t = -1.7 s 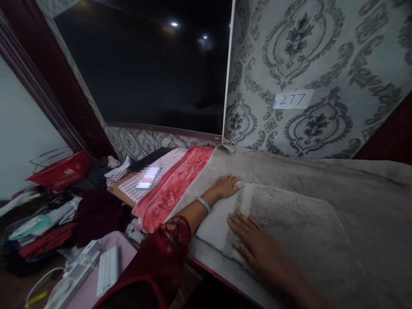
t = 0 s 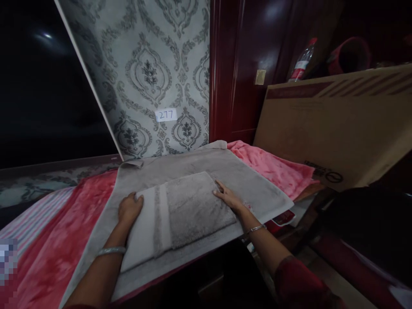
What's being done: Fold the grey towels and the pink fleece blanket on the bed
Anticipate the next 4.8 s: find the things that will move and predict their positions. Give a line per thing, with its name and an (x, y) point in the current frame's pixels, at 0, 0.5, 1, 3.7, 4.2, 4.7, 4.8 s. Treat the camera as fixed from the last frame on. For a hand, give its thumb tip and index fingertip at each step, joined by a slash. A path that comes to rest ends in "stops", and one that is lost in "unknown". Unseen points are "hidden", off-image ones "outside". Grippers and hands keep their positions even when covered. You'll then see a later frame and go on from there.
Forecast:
folded grey towel with striped border: (178, 212) (178, 212) (175, 210) (192, 209) (175, 211) stops
left hand: (141, 196)/(135, 194) (137, 201)/(131, 196) (145, 205)/(143, 202) (143, 215)/(140, 213) (130, 231)/(131, 226) (146, 201)/(146, 202) (151, 197)/(150, 199)
right hand: (212, 191)/(213, 180) (214, 193)/(214, 183) (215, 193)/(214, 182) (213, 182)/(213, 185) (199, 174)/(198, 172) (211, 186)/(209, 181) (208, 190)/(206, 186)

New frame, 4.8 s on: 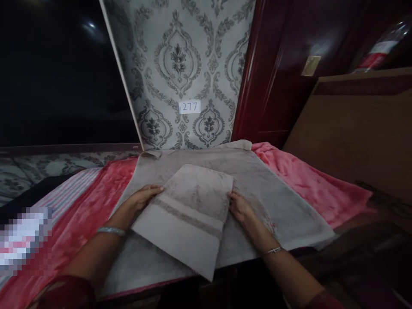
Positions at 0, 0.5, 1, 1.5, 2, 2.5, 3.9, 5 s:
folded grey towel with striped border: (190, 209) (192, 199) (194, 191) (195, 192) (195, 191) (195, 192) stops
left hand: (167, 191)/(165, 191) (169, 187)/(170, 179) (167, 194)/(163, 188) (202, 233)/(209, 213) (204, 219)/(207, 215) (205, 227)/(208, 217) (204, 228)/(222, 218) (188, 196)/(186, 183)
right hand: (226, 194)/(225, 188) (220, 184)/(221, 174) (219, 189)/(219, 181) (223, 206)/(226, 190) (227, 204)/(226, 194) (220, 218)/(220, 202) (219, 191)/(221, 179) (197, 193)/(201, 181)

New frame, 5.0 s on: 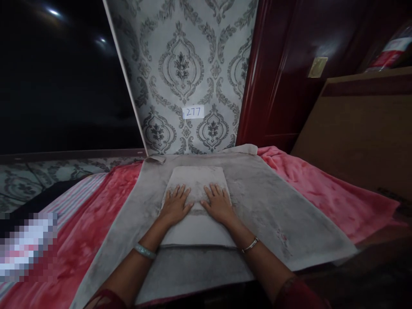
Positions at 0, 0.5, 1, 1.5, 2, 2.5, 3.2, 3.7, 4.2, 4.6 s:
left hand: (191, 204)/(190, 190) (188, 204)/(192, 196) (183, 202)/(186, 194) (183, 202)/(186, 195) (172, 201)/(163, 188) (173, 203)/(165, 189) (172, 203)/(165, 189) (172, 201)/(167, 187) (170, 194)/(166, 186) (168, 193)/(165, 187)
right hand: (201, 201)/(205, 188) (206, 201)/(204, 190) (189, 195)/(188, 185) (202, 178)/(203, 171) (176, 196)/(169, 190) (189, 176)/(189, 169) (178, 176)/(176, 171) (209, 177)/(209, 170) (219, 199)/(222, 184) (223, 202)/(225, 187)

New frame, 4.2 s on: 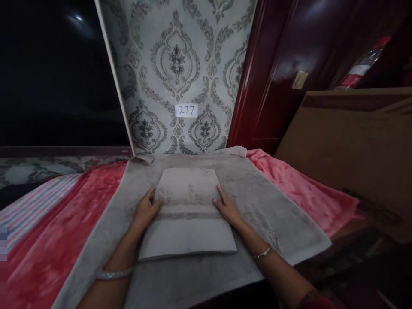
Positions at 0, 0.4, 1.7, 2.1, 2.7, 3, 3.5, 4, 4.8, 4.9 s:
folded grey towel with striped border: (188, 205) (188, 206) hidden (241, 202) outside outside outside outside stops

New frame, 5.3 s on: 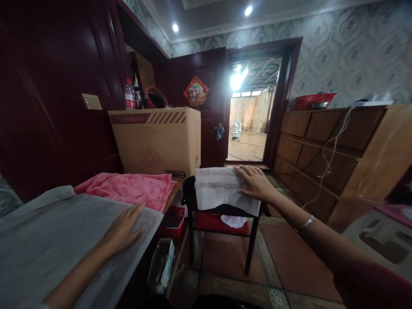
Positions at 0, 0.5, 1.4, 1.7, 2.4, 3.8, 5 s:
left hand: (142, 226)/(147, 206) (91, 276)/(98, 249) (92, 282)/(96, 263) (89, 285)/(94, 264) outside unknown
right hand: (238, 190)/(233, 167) (222, 184)/(221, 166) (206, 178)/(207, 166) (200, 182)/(200, 171) (187, 195)/(185, 182) outside outside

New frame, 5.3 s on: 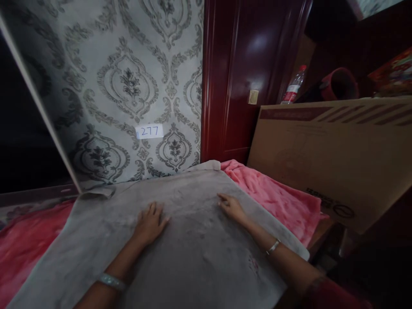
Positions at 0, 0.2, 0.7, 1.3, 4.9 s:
large grey towel with embroidered flower: (171, 240) (171, 240) (171, 240) (171, 240) (171, 255)
left hand: (166, 219)/(161, 208) (175, 220)/(172, 208) (175, 223)/(172, 210) (175, 225)/(173, 211) unknown
right hand: (219, 204)/(215, 195) (227, 185)/(225, 178) (224, 176)/(223, 175) (227, 175)/(228, 175) (261, 205)/(260, 204)

